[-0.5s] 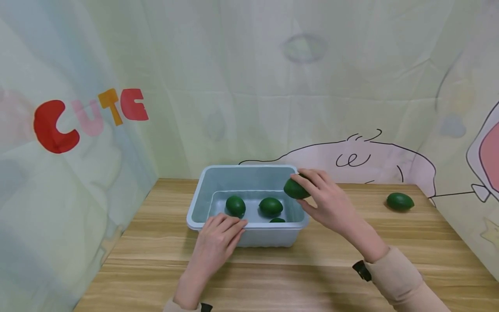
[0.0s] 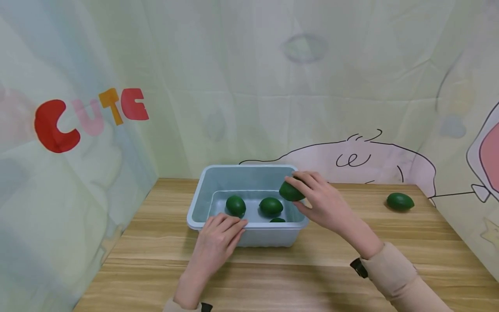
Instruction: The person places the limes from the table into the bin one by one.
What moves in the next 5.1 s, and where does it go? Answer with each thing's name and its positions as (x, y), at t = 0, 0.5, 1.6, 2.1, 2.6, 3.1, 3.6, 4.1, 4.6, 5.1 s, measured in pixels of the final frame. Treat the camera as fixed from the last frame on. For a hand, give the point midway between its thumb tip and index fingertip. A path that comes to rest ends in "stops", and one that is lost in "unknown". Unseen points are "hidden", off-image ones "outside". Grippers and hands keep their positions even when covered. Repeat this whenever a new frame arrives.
green lime: (292, 190) (287, 193) (283, 213) stops
right hand: (280, 191) (275, 194) (275, 197) (280, 195) (285, 196) (291, 197) (297, 198) (305, 200) (313, 204) (323, 207)

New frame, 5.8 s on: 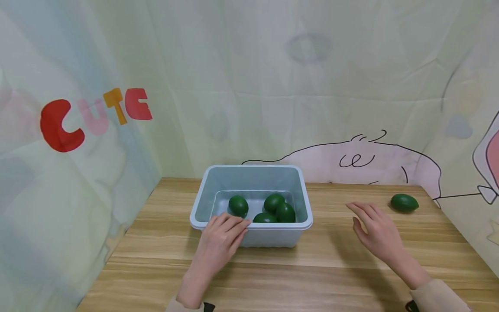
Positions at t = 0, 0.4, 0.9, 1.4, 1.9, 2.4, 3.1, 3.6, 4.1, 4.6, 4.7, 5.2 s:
right hand: (340, 209) (346, 209) (357, 208) (367, 208) (375, 207) (384, 204) (391, 199) (387, 199) (388, 200) (390, 202) (390, 202) (388, 206)

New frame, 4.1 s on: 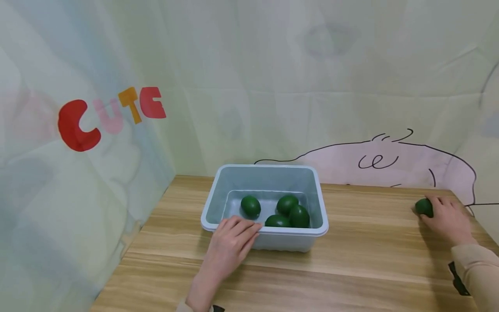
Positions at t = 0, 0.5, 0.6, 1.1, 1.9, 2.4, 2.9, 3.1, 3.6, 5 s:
green lime: (427, 207) (430, 210) (430, 210) (429, 215) (422, 215) (416, 211) (406, 208) (402, 206) (393, 202) (369, 196)
right hand: (412, 205) (415, 207) (415, 208) (413, 212) (407, 213) (400, 209) (390, 206) (385, 206) (374, 199) (354, 195)

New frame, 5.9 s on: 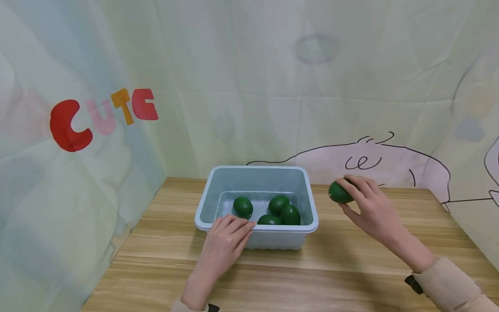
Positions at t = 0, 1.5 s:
green lime: (342, 192) (312, 191)
right hand: (329, 192) (300, 192)

